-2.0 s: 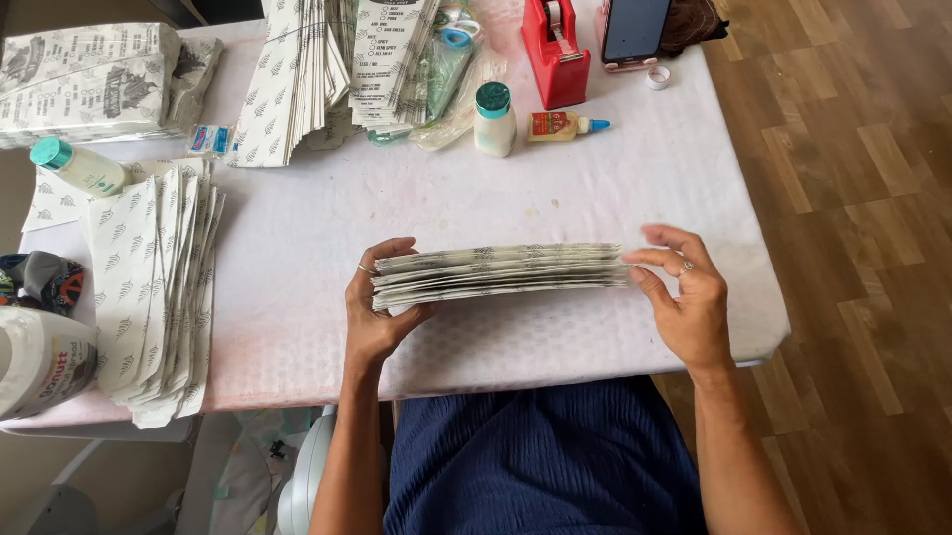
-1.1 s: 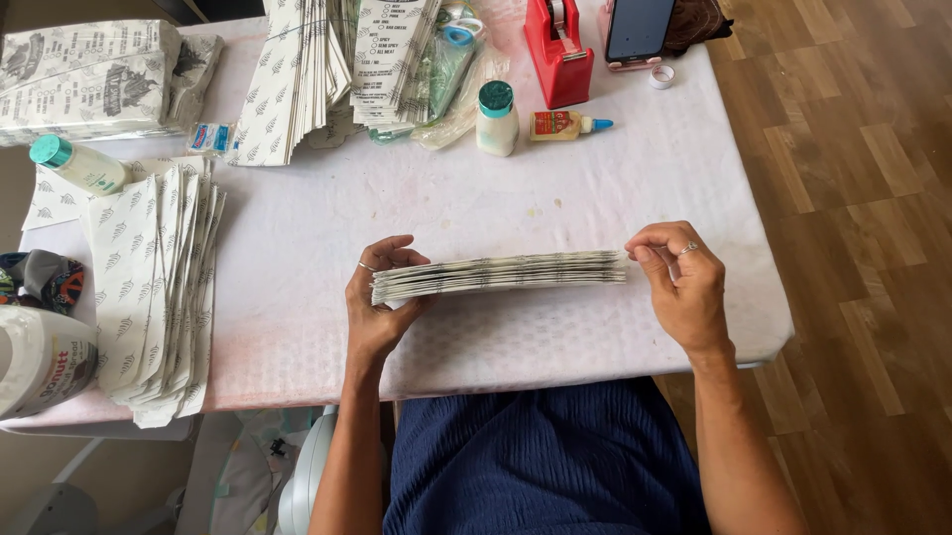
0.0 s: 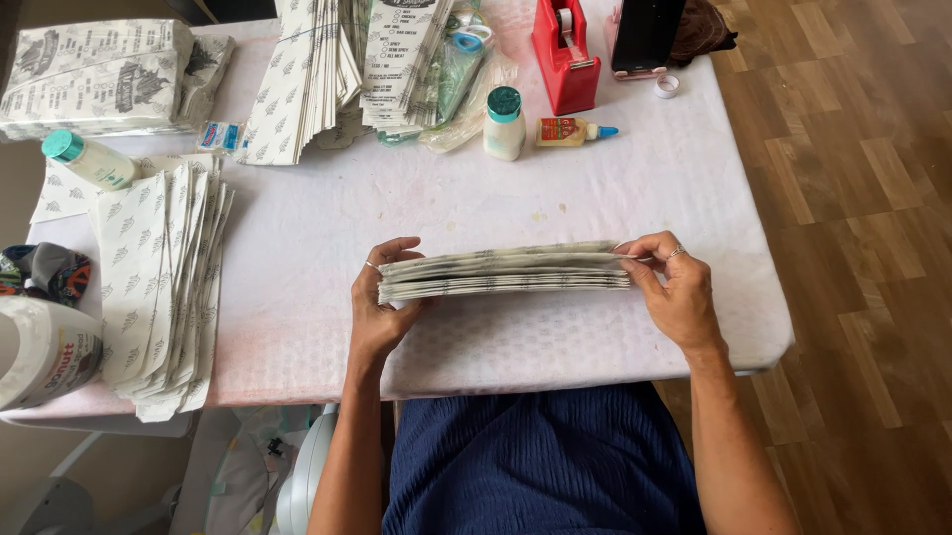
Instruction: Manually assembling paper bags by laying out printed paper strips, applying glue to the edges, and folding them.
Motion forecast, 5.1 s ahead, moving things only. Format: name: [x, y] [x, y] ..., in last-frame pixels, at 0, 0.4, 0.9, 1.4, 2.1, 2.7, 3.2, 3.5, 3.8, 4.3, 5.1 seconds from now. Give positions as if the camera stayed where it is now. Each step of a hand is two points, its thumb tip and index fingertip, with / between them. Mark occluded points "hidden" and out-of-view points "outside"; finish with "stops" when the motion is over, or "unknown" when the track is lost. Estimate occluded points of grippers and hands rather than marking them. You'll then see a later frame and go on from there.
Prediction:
stack of folded printed paper bags: [504, 270] [503, 273] [503, 278] [503, 275] [502, 276] [503, 298] [504, 297] [502, 297] [502, 304] [499, 308] [397, 496]
left hand: [445, 299]/[418, 245] [439, 299]/[414, 248] [436, 299]/[416, 248] [436, 298]/[418, 252] [440, 301]/[423, 265] [435, 324]/[420, 275] [430, 327]/[420, 276] [433, 323]/[421, 274] [442, 323]/[428, 284] [440, 327]/[421, 294] [625, 473]/[606, 477]
right hand: [622, 259]/[626, 256] [611, 268]/[623, 258] [636, 265]/[636, 254] [635, 285]/[631, 268] [606, 295]/[610, 245] [650, 274]/[642, 274] [641, 276]/[636, 274] [646, 277]/[634, 255] [595, 303]/[592, 282] [595, 313]/[607, 301] [620, 460]/[646, 405]

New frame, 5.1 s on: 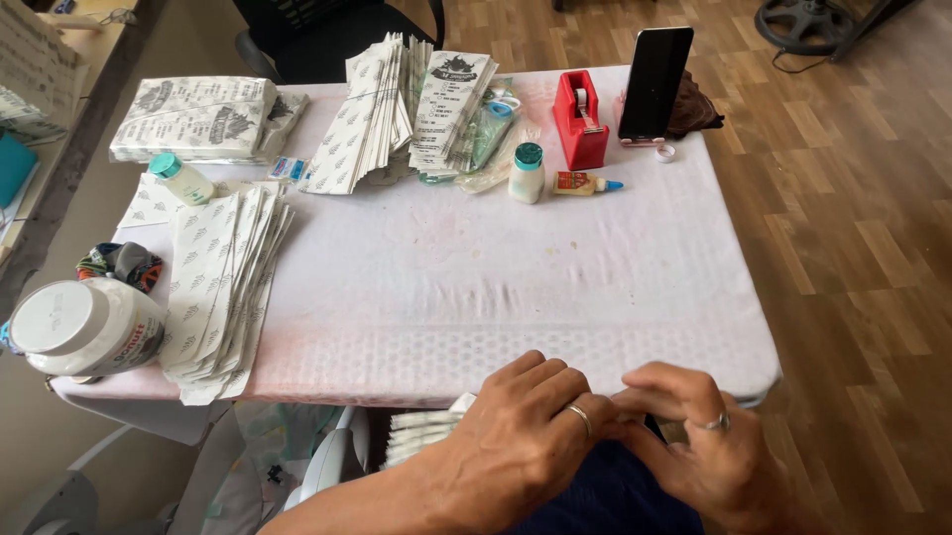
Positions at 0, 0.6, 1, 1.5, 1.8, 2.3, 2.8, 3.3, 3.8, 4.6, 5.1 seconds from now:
stack of folded printed paper bags: [431, 431] [575, 443] [551, 409] [541, 272] [500, 307] [527, 269] [423, 100] [434, 108] [459, 108] [461, 134] [461, 134]
leaf-print paper bag: hidden hidden hidden hidden hidden hidden hidden hidden hidden [498, 277] [603, 267]
leaf-print paper bag: hidden hidden hidden hidden hidden hidden hidden hidden hidden [436, 246] [464, 271]
leaf-print paper bag: hidden hidden hidden hidden hidden hidden hidden hidden hidden [395, 255] [419, 267]
left hand: [615, 405]/[600, 413] [574, 426]/[569, 429] [556, 373]/[547, 372] [408, 306]/[422, 292] [439, 316]/[425, 298] [371, 280]/[333, 240] [229, 287]/[203, 268] [223, 274]/[215, 260] [298, 282]/[277, 254] [460, 314]/[450, 275] [480, 315]/[449, 287]
right hand: [614, 428]/[635, 375] [607, 425]/[602, 431] [565, 379]/[568, 363] [655, 260]/[668, 243] [586, 321]/[582, 280] [611, 253]/[623, 232] [481, 47]/[461, 54] [415, 118]/[410, 112] [427, 147]/[429, 128] [529, 361]/[513, 331] [629, 355]/[622, 321]

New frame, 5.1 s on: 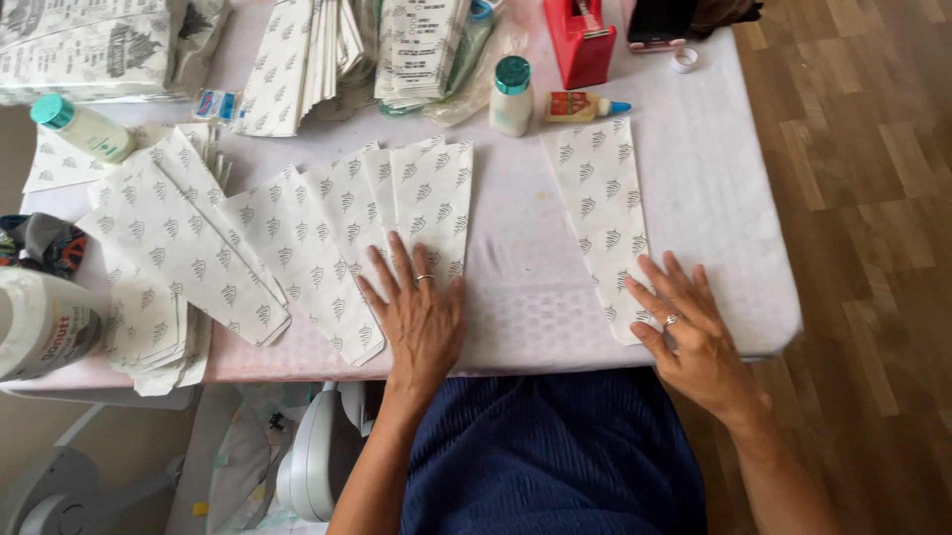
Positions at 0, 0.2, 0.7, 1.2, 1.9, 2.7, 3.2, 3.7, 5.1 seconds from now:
leaf-print paper bag: [599, 223] [607, 221] [622, 229] [618, 229] [634, 226] [738, 220] [738, 220] [738, 220] [763, 229]
leaf-print paper bag: [433, 230] [472, 237] [483, 246] [483, 246] [484, 250] [606, 238] [606, 236] [601, 236] [692, 233]
leaf-print paper bag: [384, 223] [413, 240] [413, 240] [413, 240] [413, 240] [413, 240] [413, 240] [413, 240] [423, 234]
left hand: [457, 281]/[419, 247] [527, 282]/[487, 245] [633, 359]/[628, 347] [631, 346]/[626, 342] [550, 343]/[577, 319] [603, 341]/[605, 325] [617, 360]/[610, 351] [604, 346]/[609, 340] [435, 341]/[451, 272]
right hand: [628, 325]/[621, 286] [637, 334]/[635, 310] [643, 354]/[647, 343] [639, 345]/[652, 346] [645, 343]/[640, 316] [622, 356]/[624, 345] [626, 355]/[630, 350] [626, 345]/[635, 346] [749, 329]/[751, 307]

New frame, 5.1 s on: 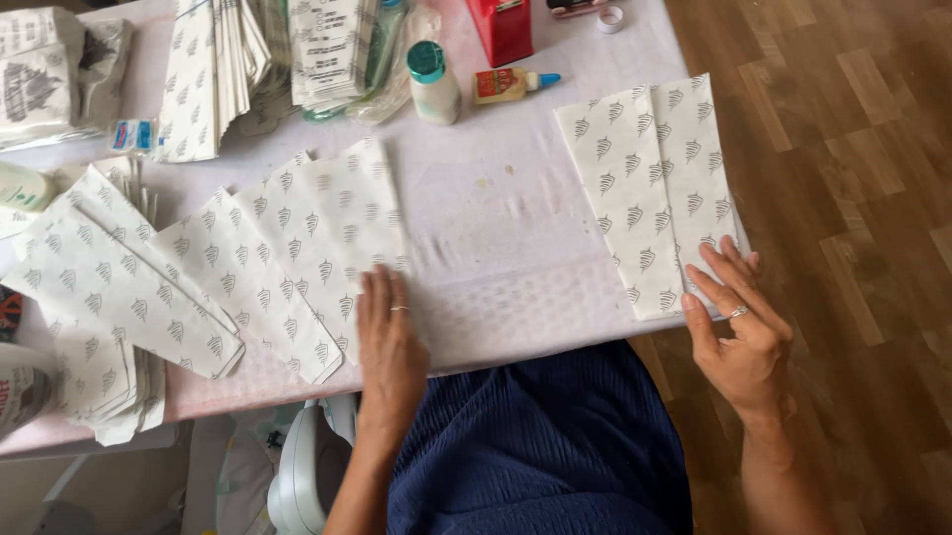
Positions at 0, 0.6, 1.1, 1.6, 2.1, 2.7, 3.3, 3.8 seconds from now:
leaf-print paper bag: [364, 238] [497, 224] [497, 223] [501, 220] [561, 208] [560, 210] [567, 212] [568, 214]
leaf-print paper bag: [299, 245] [299, 245] [299, 245] [299, 245] [299, 245] [302, 245] [490, 229] [488, 228]
left hand: [388, 346]/[393, 274] [529, 352]/[518, 337] [532, 342]/[523, 338] [521, 333]/[525, 301] [581, 323]/[589, 288] [359, 324]/[341, 278] [549, 289]/[521, 257] [537, 349]/[526, 336]
right hand: [690, 291]/[690, 269] [532, 360]/[534, 341] [540, 337]/[544, 335] [559, 324]/[551, 322] [640, 306]/[646, 279] [577, 325]/[571, 296] [577, 323]/[570, 293] [536, 347]/[534, 327]

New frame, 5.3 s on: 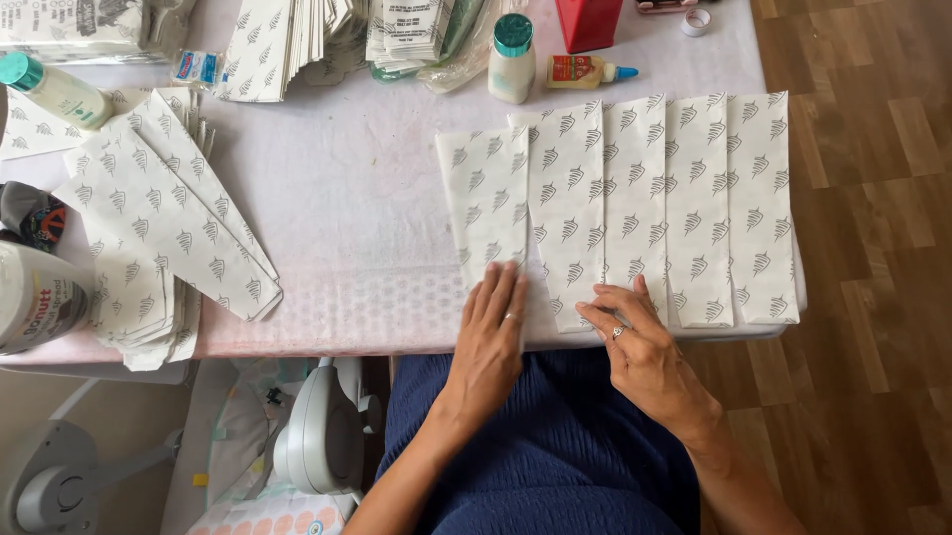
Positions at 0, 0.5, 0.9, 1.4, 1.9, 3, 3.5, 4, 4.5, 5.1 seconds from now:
leaf-print paper bag: [489, 215] [511, 216] [510, 216] [509, 220] [513, 219] stops
leaf-print paper bag: [164, 220] [164, 220] [164, 220] [164, 220] [330, 207] [450, 225] stops
leaf-print paper bag: [205, 186] [205, 186] [205, 186] [205, 186] [354, 168] [370, 202] [370, 202] [370, 202] [378, 231] [383, 235]
left hand: [500, 324]/[525, 278] [531, 330]/[526, 316] [521, 337]/[519, 331] [464, 311]/[482, 302] [460, 309]/[414, 262] [466, 325]/[467, 317] [460, 343]/[457, 336] [436, 324]/[450, 317] [444, 341]/[417, 306] [432, 348]/[418, 314]
right hand: [601, 326]/[578, 304] [563, 334]/[551, 314] [530, 336]/[535, 329] [535, 327]/[539, 326] [539, 327]/[534, 321] [534, 329]/[518, 313] [472, 342]/[479, 335] [481, 329]/[481, 327] [484, 333]/[466, 319] [438, 344]/[429, 326]

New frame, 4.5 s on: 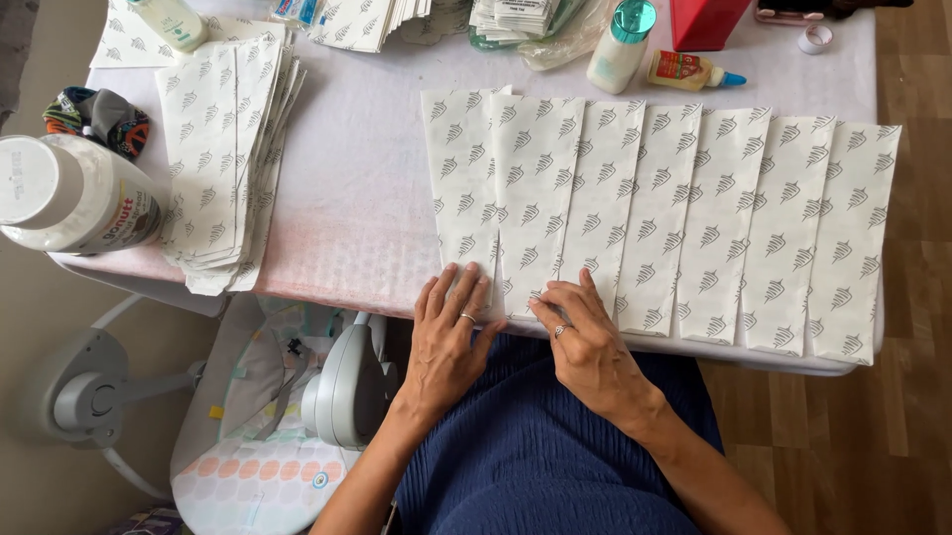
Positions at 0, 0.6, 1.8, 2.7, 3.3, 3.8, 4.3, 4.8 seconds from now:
leaf-print paper bag: [201, 147] [201, 147] [201, 147] [197, 156] [381, 142] [423, 185] stops
left hand: [505, 318]/[486, 279] [491, 323]/[485, 288] [462, 319]/[465, 311] [272, 219]/[229, 190] [391, 255]/[393, 227] [417, 273]/[415, 256] [402, 311]/[402, 299] [400, 294]/[395, 294]
right hand: [548, 317]/[532, 301] [500, 320]/[495, 301] [472, 324]/[479, 311] [480, 311]/[478, 300] [499, 341]/[527, 285] [492, 329]/[513, 279] [417, 316]/[422, 299] [419, 300]/[428, 300]

